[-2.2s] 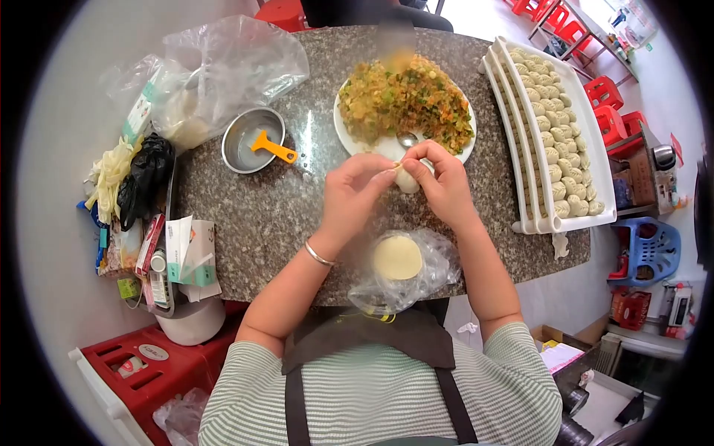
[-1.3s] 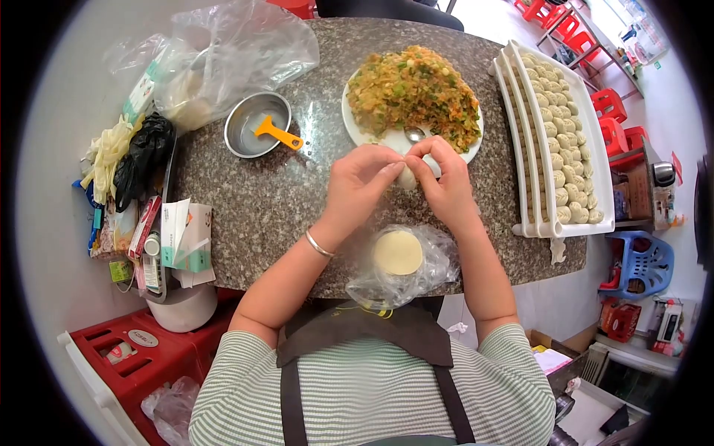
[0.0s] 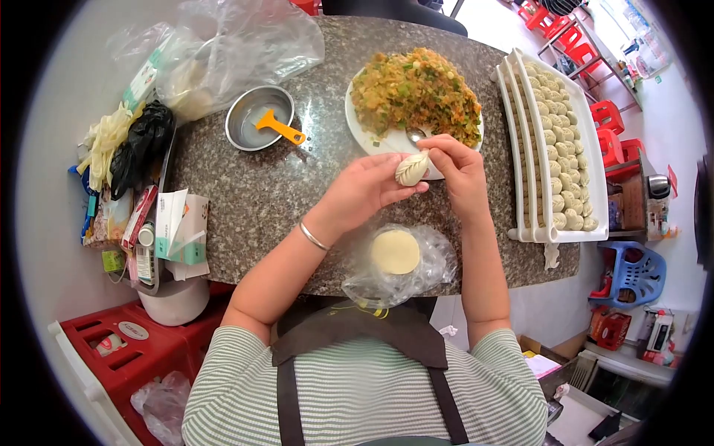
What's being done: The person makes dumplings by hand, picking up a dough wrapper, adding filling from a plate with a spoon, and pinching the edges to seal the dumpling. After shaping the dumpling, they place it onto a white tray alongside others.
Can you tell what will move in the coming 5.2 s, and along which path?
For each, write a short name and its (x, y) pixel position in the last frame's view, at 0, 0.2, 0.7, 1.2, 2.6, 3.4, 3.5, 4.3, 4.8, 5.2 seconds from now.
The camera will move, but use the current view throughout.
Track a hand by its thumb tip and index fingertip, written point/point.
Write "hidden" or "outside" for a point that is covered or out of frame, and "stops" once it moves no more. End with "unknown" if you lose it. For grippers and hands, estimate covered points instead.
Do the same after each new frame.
pleated dumpling: (412, 168) (412, 171) (509, 212) (593, 212) hidden hidden hidden hidden hidden hidden
round dough wrapper / dumpling: (395, 251) (395, 251) (395, 251) (395, 251) (399, 249) (399, 248) (398, 247) (380, 211) (378, 199) (380, 192)
metal spoon: (418, 138) (418, 138) (418, 138) (418, 138) (418, 138) (418, 138) (418, 138) (433, 162) (466, 160) (455, 168)
left hand: (394, 156)/(416, 158) (395, 159)/(418, 161) (427, 203)/(435, 182) (396, 259)/(410, 242) (393, 277)/(393, 262) (383, 272)/(394, 262) (385, 269)/(396, 257) (354, 200)/(371, 194) (368, 200)/(379, 183) (368, 190)/(382, 182)
right hand: (428, 151)/(422, 149) (429, 154)/(424, 149) (499, 226)/(508, 189) (589, 213)/(589, 201) (417, 264)/(418, 246) (419, 254)/(418, 235) (415, 256)/(418, 232) (451, 195)/(454, 176) (475, 201)/(474, 184) (476, 199)/(473, 182)

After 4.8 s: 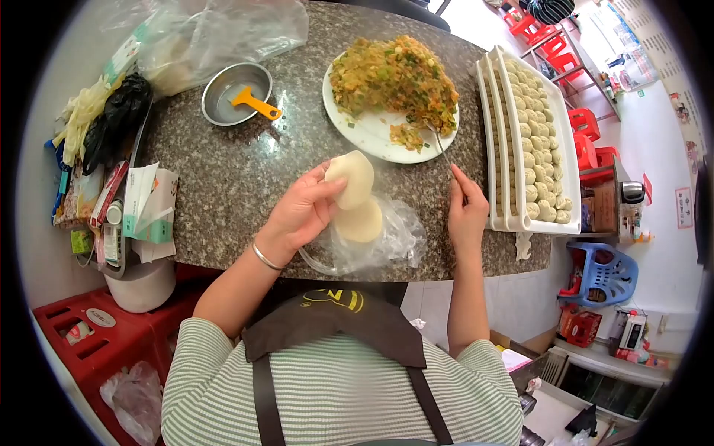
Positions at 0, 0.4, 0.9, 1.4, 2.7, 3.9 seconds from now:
round dough wrapper / dumpling: (350, 180) (352, 173) (371, 164) (365, 164) (346, 140) (385, 127)
metal spoon: (441, 146) (430, 154) (407, 165) (433, 166) (407, 144) (407, 119)
left hand: (341, 177)/(352, 162) (342, 168)/(356, 162) (353, 141)/(375, 139) (345, 140)/(369, 142) (344, 142)/(351, 124) (378, 136)/(383, 126)
right hand: (448, 187)/(448, 170) (449, 184)/(447, 169) (434, 196)/(430, 179) (445, 210)/(443, 192) (427, 191)/(423, 170) (400, 129)/(400, 126)

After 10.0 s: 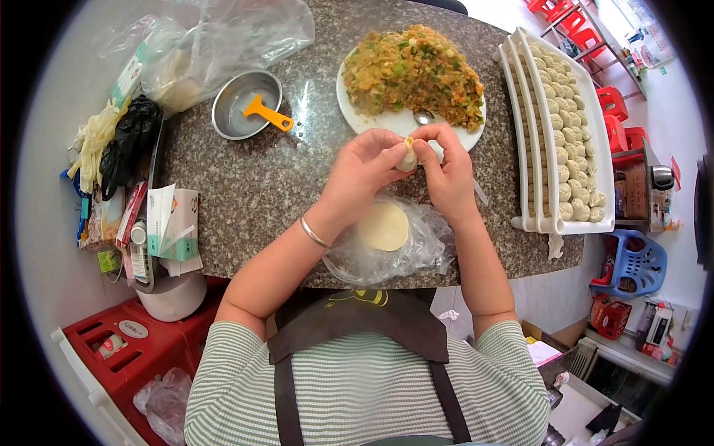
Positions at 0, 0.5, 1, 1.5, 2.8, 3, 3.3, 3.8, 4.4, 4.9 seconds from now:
round dough wrapper / dumpling: (407, 156) (407, 159) (414, 158) (412, 153) (385, 132) (384, 150) (387, 197) (599, 210) hidden hidden
left hand: (399, 146)/(400, 143) (402, 150)/(405, 141) (395, 142)/(418, 147) (390, 143)/(414, 142) (369, 128)/(390, 121) (368, 145)/(392, 136) (371, 191)/(388, 173) (416, 234)/(428, 206) (370, 230)/(382, 209) (366, 233)/(367, 213)
right hand: (416, 142)/(417, 140) (415, 145)/(418, 143) (434, 140)/(428, 133) (433, 140)/(430, 134) (384, 261)/(392, 234) (383, 266)/(392, 235) (420, 260)/(439, 233) (582, 198)/(592, 177) (610, 187)/(607, 173) (400, 240)/(397, 222)

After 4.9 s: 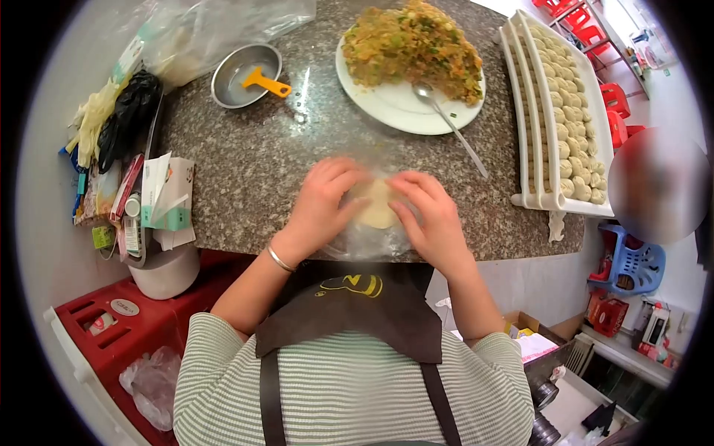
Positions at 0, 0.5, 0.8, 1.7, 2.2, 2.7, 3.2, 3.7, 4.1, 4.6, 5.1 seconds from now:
round dough wrapper / dumpling: (377, 204) (376, 208) (378, 204) (381, 194) (382, 199) (380, 203) (434, 190) (375, 199) (375, 200) (331, 181) (337, 165)
round dough wrapper: hidden hidden hidden hidden hidden hidden hidden hidden (388, 210) (377, 208) (372, 206)
metal spoon: (452, 126) (452, 126) (452, 126) (452, 126) (452, 126) (452, 126) (452, 126) (452, 126) (452, 126) (452, 126) (445, 94)
left hand: (362, 201)/(363, 180) (359, 230)/(366, 201) (357, 222)/(363, 201) (367, 218)/(368, 180) (366, 217)/(367, 185) (359, 219)/(358, 189) (348, 215)/(344, 196) (381, 222)/(378, 217) (375, 219)/(373, 215) (303, 170)/(323, 162) (324, 158)/(338, 145)
right hand: (397, 207)/(394, 187) (390, 235)/(390, 217) (386, 233)/(387, 221) (383, 218)/(393, 206) (391, 217)/(392, 209) (394, 212)/(396, 206) (450, 177)/(437, 179) (394, 214)/(394, 211) (399, 208)/(396, 205) (395, 226)/(403, 215) (469, 127)/(465, 109)

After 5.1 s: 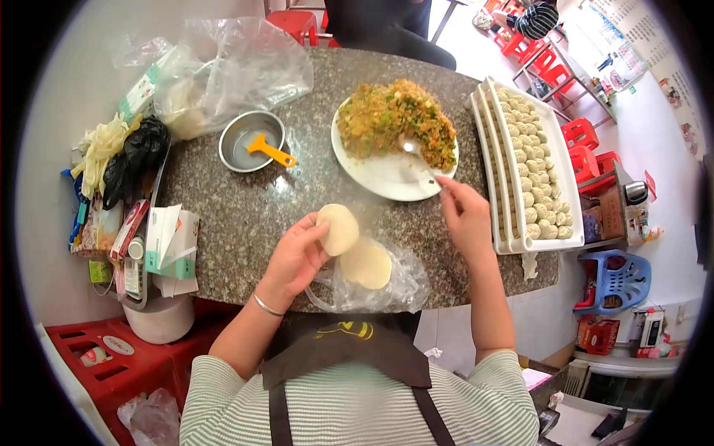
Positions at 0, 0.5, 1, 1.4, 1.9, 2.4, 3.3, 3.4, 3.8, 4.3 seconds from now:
round dough wrapper / dumpling: (336, 229) (347, 221) (374, 204) (370, 197) (363, 198) (362, 195) (369, 171) (367, 169) (372, 169) (379, 176)
metal spoon: (425, 165) (424, 176) (410, 192) (396, 186) (396, 205) (391, 204) (415, 154) stops
left hand: (327, 223)/(337, 212) (337, 217)/(349, 205) (357, 192)/(374, 187) (354, 180)/(374, 176) (345, 183)/(366, 179) (344, 180)/(365, 176) (371, 179)/(367, 155) (368, 178)/(364, 155) (364, 177)/(366, 164) (371, 183)/(375, 172)
right hand: (445, 192)/(442, 177) (439, 200)/(436, 189) (431, 221)/(427, 208) (422, 220)/(416, 206) (422, 231)/(415, 218) (418, 237)/(410, 221) (389, 176)/(387, 167) (387, 173)/(386, 164) (386, 166)/(384, 163) (388, 173)/(387, 170)

